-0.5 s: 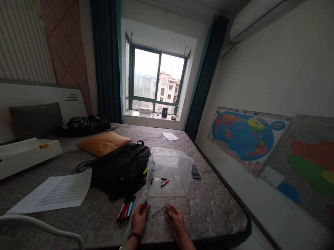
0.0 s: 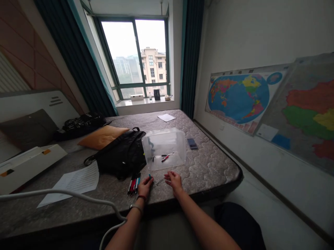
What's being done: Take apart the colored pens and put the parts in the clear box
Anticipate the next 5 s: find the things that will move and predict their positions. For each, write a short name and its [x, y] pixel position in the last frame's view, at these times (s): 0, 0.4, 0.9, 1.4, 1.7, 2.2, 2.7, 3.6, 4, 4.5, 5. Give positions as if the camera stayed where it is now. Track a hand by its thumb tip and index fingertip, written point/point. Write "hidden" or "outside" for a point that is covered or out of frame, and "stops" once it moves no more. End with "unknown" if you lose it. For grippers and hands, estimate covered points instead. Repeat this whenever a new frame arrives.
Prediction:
right hand: [168, 171]/[168, 173] [153, 168]/[153, 172] [150, 176]/[148, 173] [172, 168]/[171, 167] [175, 155]/[173, 154] [174, 152]/[172, 152] [176, 153]/[172, 152] [174, 154]/[171, 152] [173, 153]/[171, 153] [163, 158]/[162, 157] [173, 153]/[172, 153]

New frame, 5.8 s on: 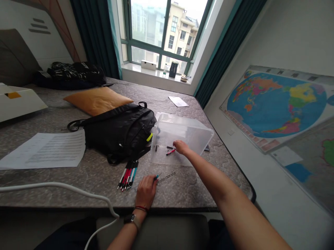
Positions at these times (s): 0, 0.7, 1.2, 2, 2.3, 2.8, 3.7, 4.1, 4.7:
black pen grip section: [170, 147] [170, 147] [168, 146] [170, 145] [177, 159] [174, 176] stops
right hand: [176, 148]/[173, 147] [176, 148]/[174, 148] [171, 148]/[169, 146] [169, 148]/[169, 146] [177, 164]/[177, 161] [177, 179]/[177, 174] [180, 179]/[177, 173] stops

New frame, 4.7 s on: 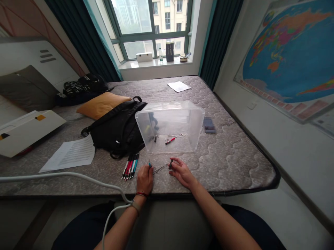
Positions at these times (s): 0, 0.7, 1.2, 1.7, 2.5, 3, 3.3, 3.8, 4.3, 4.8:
black pen grip section: [171, 164] [170, 164] [161, 150] [174, 161] hidden hidden hidden hidden hidden [153, 151]
thin pen ink refill: [173, 135] [173, 135] [173, 135] [173, 135] [166, 138] [161, 140] [156, 156] [155, 158] [157, 155] hidden
right hand: [173, 165]/[172, 160] [172, 164]/[172, 159] [162, 151]/[164, 146] [171, 163]/[169, 161] [169, 140]/[170, 138] [159, 140]/[161, 143] [154, 152]/[157, 152] [154, 153]/[156, 153] [161, 153]/[160, 148] [152, 147]/[153, 142]

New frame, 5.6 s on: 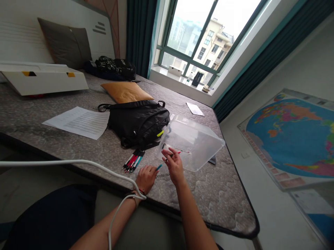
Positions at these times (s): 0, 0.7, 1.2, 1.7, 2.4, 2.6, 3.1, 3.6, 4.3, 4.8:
black pen grip section: [169, 156] [162, 163] [163, 161] [164, 162] [164, 162] [166, 162] [165, 162] [166, 162] [168, 167] [168, 166]
right hand: [168, 155]/[170, 149] [162, 161]/[162, 156] [160, 160]/[162, 157] [163, 163]/[162, 158] [163, 164]/[162, 162] [162, 163]/[163, 163] [162, 163]/[163, 163] [164, 163]/[163, 162] [166, 166]/[166, 165] [174, 169]/[170, 168]

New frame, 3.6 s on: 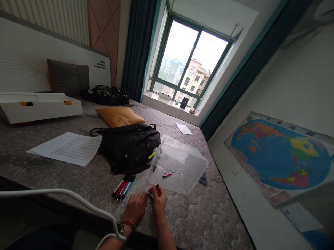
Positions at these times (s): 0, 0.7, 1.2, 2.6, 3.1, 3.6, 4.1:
light blue pen barrel: [149, 194] [151, 196] [153, 194] [157, 198] [157, 199] [152, 200] [151, 198]
black pen grip section: [157, 186] [159, 191] [159, 191] [168, 194] [168, 195] [159, 191] [156, 190]
left hand: [147, 197]/[148, 198] [146, 199]/[149, 199] [146, 198]/[148, 198] [149, 202]/[151, 200] [149, 202]/[151, 200] [150, 204]/[150, 203] [150, 202]/[148, 205]
right hand: [154, 187]/[154, 186] [157, 190]/[157, 190] [165, 193]/[161, 192] [166, 193]/[163, 196] [165, 192]/[163, 196] [155, 196]/[154, 198] [155, 194]/[153, 195]

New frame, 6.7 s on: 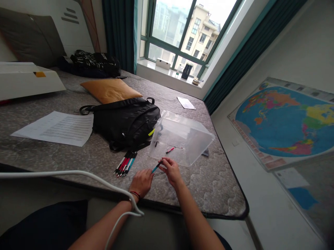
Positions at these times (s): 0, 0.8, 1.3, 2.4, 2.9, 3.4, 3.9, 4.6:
light blue pen barrel: [155, 169] [155, 170] [157, 172] [154, 179] [151, 186] [153, 188] [164, 184] [162, 189]
black pen grip section: [160, 163] [160, 165] [162, 169] [161, 181] [160, 186] [162, 187] [170, 181] [165, 181]
left hand: [153, 174]/[152, 176] [153, 174]/[153, 176] [153, 175]/[154, 176] [151, 180]/[151, 178] [148, 190]/[150, 186] [153, 190]/[154, 186] [157, 193]/[162, 184] [160, 196]/[161, 197]
right hand: [165, 160]/[163, 158] [167, 165]/[163, 160] [168, 166]/[166, 164] [167, 180]/[167, 184] [164, 180]/[165, 188] [167, 181]/[165, 187] [174, 174]/[170, 181] [170, 176]/[165, 180]

